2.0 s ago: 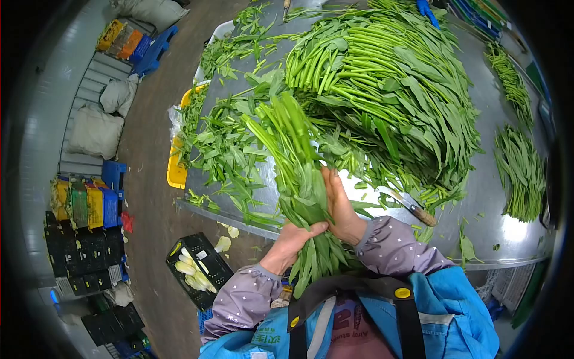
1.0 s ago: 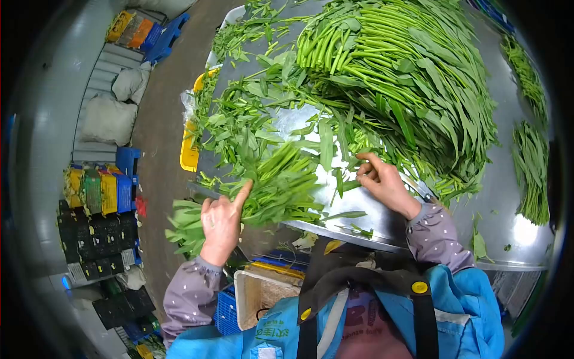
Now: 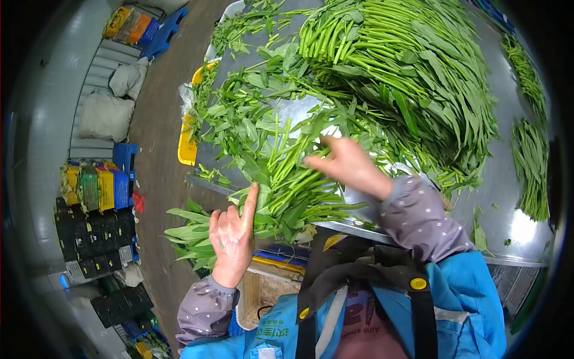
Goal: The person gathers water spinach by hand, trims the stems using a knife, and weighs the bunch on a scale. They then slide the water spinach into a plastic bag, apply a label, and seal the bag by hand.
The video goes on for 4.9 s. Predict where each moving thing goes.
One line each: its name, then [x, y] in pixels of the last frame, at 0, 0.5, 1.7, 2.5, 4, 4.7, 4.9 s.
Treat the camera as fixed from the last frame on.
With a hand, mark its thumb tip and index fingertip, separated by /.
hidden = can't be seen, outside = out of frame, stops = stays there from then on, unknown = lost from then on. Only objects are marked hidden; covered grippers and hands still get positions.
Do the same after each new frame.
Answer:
bunch of water spinach: [269, 197] [267, 204] [282, 205] [274, 200] [277, 200] [282, 194] [278, 193]
left hand: [237, 226]/[254, 185] [236, 226]/[255, 191] [249, 230]/[243, 200] [241, 225]/[253, 197] [236, 224]/[251, 190] [238, 219]/[253, 183] [240, 219]/[244, 183]
right hand: [311, 157]/[323, 151] [297, 159]/[303, 144] [317, 172]/[312, 163] [311, 195]/[311, 190] [376, 121]/[373, 126] [370, 126]/[363, 126] [381, 141]/[379, 133]

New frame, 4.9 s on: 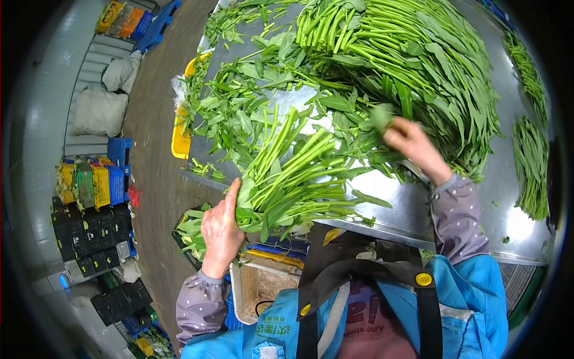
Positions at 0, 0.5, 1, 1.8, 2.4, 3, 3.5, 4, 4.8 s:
bunch of water spinach: [274, 190] [280, 193] [284, 204] [281, 193] [278, 196] [279, 200] [273, 197] [275, 196] [255, 204]
left hand: [234, 218]/[238, 180] [247, 224]/[236, 185] [260, 230]/[246, 193] [254, 224]/[235, 183] [249, 227]/[232, 188] [260, 225]/[243, 187] [249, 227]/[229, 191] [256, 232]/[238, 194] [261, 246]/[258, 222]
right hand: [383, 135]/[380, 127] [373, 116]/[370, 124] [346, 171]/[320, 156] [409, 102]/[409, 69] [386, 108]/[379, 113] [315, 207]/[309, 194] [385, 153]/[379, 127] [380, 94]/[377, 105] [374, 61]/[356, 70]

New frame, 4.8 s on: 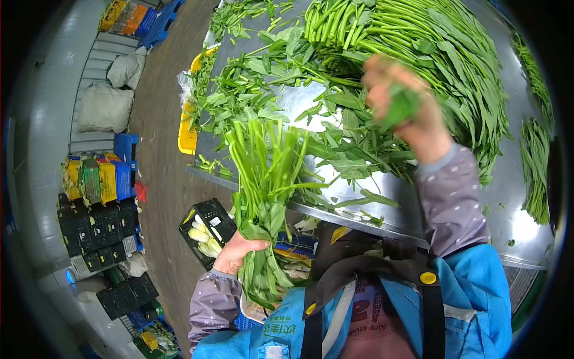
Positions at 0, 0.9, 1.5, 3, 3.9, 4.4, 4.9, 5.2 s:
bunch of water spinach: [263, 202] [263, 210] [257, 213] [265, 209] [287, 216] [296, 205] [250, 196] [307, 221]
left hand: [269, 245]/[266, 220] [261, 257]/[272, 250] [244, 262]/[268, 258] [257, 254]/[280, 250] [291, 260]/[292, 222] [288, 262]/[293, 218] [267, 249]/[259, 211] [266, 247]/[278, 206]
right hand: [387, 60]/[369, 68] [324, 156]/[320, 142] [339, 142]/[335, 145] [343, 115]/[341, 113] [309, 172]/[309, 162] [411, 73]/[402, 73] [366, 163]/[357, 144] [333, 119]/[310, 93]

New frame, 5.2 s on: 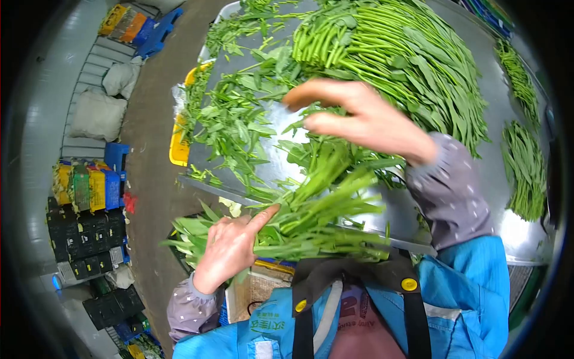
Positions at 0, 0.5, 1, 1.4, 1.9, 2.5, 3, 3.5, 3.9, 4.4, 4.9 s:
bunch of water spinach: [291, 220] [269, 205] [291, 168] [292, 174] [286, 160] [328, 144] [423, 129] hidden [518, 164] [523, 160] [527, 157]
left hand: [254, 245]/[266, 206] [236, 204]/[265, 168] [321, 240]/[328, 214] [305, 208]/[319, 203] [311, 200]/[329, 192] [322, 210]/[293, 175] [353, 223]/[347, 193] [427, 203]/[435, 177] [386, 196]/[391, 177] [299, 153]/[296, 134] [279, 175]/[277, 164]
right hand: [311, 122]/[293, 103] [338, 270]/[319, 226] [328, 247]/[324, 198] [327, 201]/[321, 207] [322, 206]/[322, 220] [303, 199]/[297, 193] [364, 215]/[354, 183] [526, 182]/[524, 182] [507, 186]/[523, 187] [520, 186]/[532, 179] [455, 88]/[458, 64]

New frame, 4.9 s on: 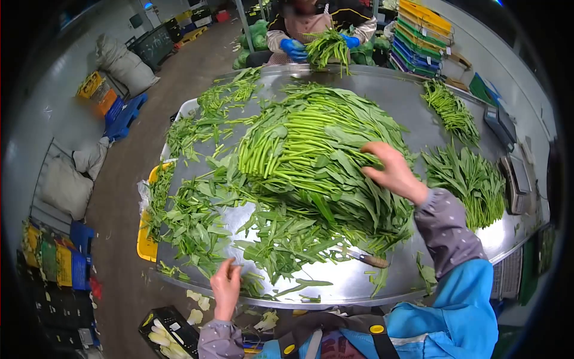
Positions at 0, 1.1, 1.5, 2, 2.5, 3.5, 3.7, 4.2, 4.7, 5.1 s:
bunch of water spinach: [345, 148] [342, 135] [352, 161] [354, 153] [418, 139] [244, 265] [209, 275] [233, 274] [265, 278] [254, 283]
wooden-handled knife: [363, 258] [363, 258] [363, 258] [363, 258] [363, 258] [353, 255] [351, 254] [337, 270] [287, 265] [322, 248]
left hand: [237, 270]/[234, 261] [251, 278]/[249, 270] [259, 278]/[258, 270] [272, 283]/[271, 274] [273, 288]/[272, 280] [197, 253]/[203, 241] [147, 254]/[155, 247] [246, 262]/[241, 250] [288, 273]/[286, 259] [273, 275]/[270, 265]
right hand: [367, 169]/[367, 148] [329, 156]/[333, 124] [353, 170]/[344, 141] [336, 172]/[328, 126] [417, 137]/[416, 104] [313, 263]/[316, 222] [359, 255]/[359, 246] [332, 269]/[326, 268] [310, 267]/[301, 259] [327, 253]/[325, 247]

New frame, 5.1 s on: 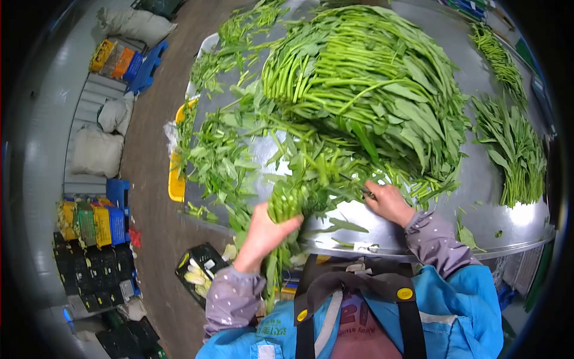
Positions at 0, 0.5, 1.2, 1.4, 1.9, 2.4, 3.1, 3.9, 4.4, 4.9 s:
bunch of water spinach: [278, 229] [238, 223] [237, 233] [233, 234] [236, 233] [224, 233] [261, 215] [228, 216] [231, 219] [232, 225]
wooden-handled knife: [361, 188] [370, 191] [352, 200] [341, 207] stops
left hand: [300, 220]/[298, 207] [156, 218]/[159, 211] [160, 226]/[162, 228] [157, 236]/[159, 230] [158, 232]/[160, 229] [160, 227]/[162, 224] [218, 208]/[214, 183] [218, 234]/[208, 205] [209, 237]/[217, 212] [212, 234]/[221, 203]
right hand: [365, 194]/[364, 187] [376, 203]/[379, 196] [290, 196]/[287, 189] [282, 208]/[277, 195] [296, 171]/[295, 170] [327, 177]/[327, 156] [258, 207]/[258, 185] [312, 185]/[310, 175] [312, 193]/[309, 184] [279, 215]/[289, 198]

